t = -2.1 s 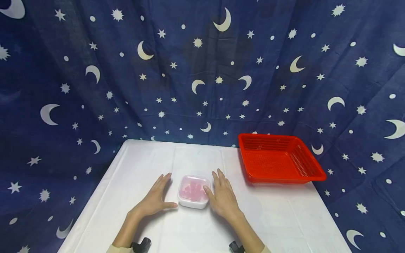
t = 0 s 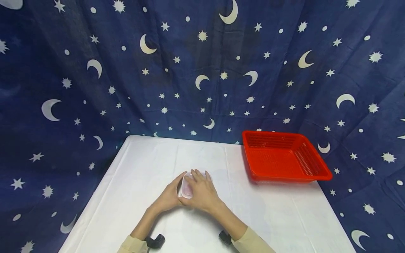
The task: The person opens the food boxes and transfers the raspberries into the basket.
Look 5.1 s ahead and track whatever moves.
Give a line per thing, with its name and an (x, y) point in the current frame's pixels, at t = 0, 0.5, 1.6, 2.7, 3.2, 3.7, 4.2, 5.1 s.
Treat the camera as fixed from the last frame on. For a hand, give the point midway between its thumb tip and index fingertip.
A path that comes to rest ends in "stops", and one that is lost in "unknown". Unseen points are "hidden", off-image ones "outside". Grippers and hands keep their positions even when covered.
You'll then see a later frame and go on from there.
translucent plastic lid: (193, 185) (193, 185) (197, 184) (196, 184) (196, 184) (198, 183) (200, 179) (217, 164)
right hand: (183, 189) (183, 190) (187, 199) (182, 194) (183, 193) (186, 188) (189, 181) (229, 160)

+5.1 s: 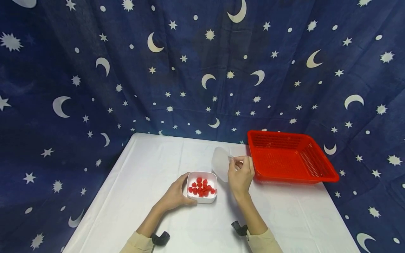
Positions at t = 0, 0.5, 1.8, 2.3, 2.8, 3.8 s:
right hand: (235, 160) (240, 159) (241, 175) (241, 180) (241, 178) (220, 168)

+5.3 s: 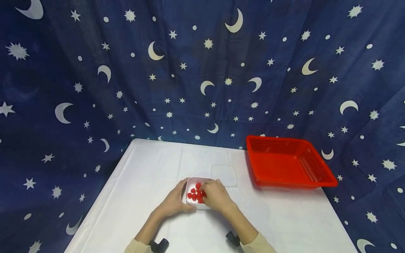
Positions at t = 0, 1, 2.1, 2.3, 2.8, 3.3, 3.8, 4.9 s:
red raspberry: hidden hidden (205, 190) (205, 186) (211, 178) (221, 167) (237, 156) (261, 142)
right hand: (202, 196) (203, 196) (203, 191) (205, 189) (211, 181) (222, 169) (238, 156) (264, 140)

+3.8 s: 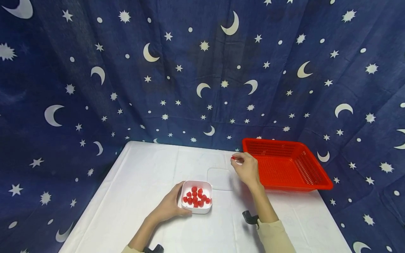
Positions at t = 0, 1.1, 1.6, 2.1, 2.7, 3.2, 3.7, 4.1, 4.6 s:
red raspberry: (233, 159) (258, 145) hidden hidden (267, 156) (270, 158) hidden hidden hidden
right hand: (234, 159) (261, 143) (267, 144) (270, 149) (272, 159) stops

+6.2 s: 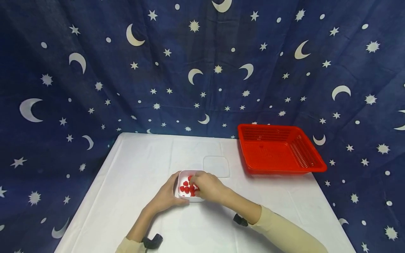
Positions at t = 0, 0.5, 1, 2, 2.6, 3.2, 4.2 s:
red raspberry: hidden hidden (193, 188) (194, 181) (213, 145) (237, 117) (258, 134)
right hand: (194, 190) (196, 192) (198, 191) (195, 183) (214, 148) (239, 117) (260, 131)

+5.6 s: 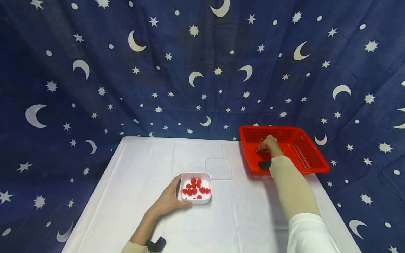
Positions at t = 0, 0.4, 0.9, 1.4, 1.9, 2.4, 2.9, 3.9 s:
right hand: (262, 150) (261, 148) (260, 130) (240, 118) (204, 161) (201, 185) (203, 190) (203, 190)

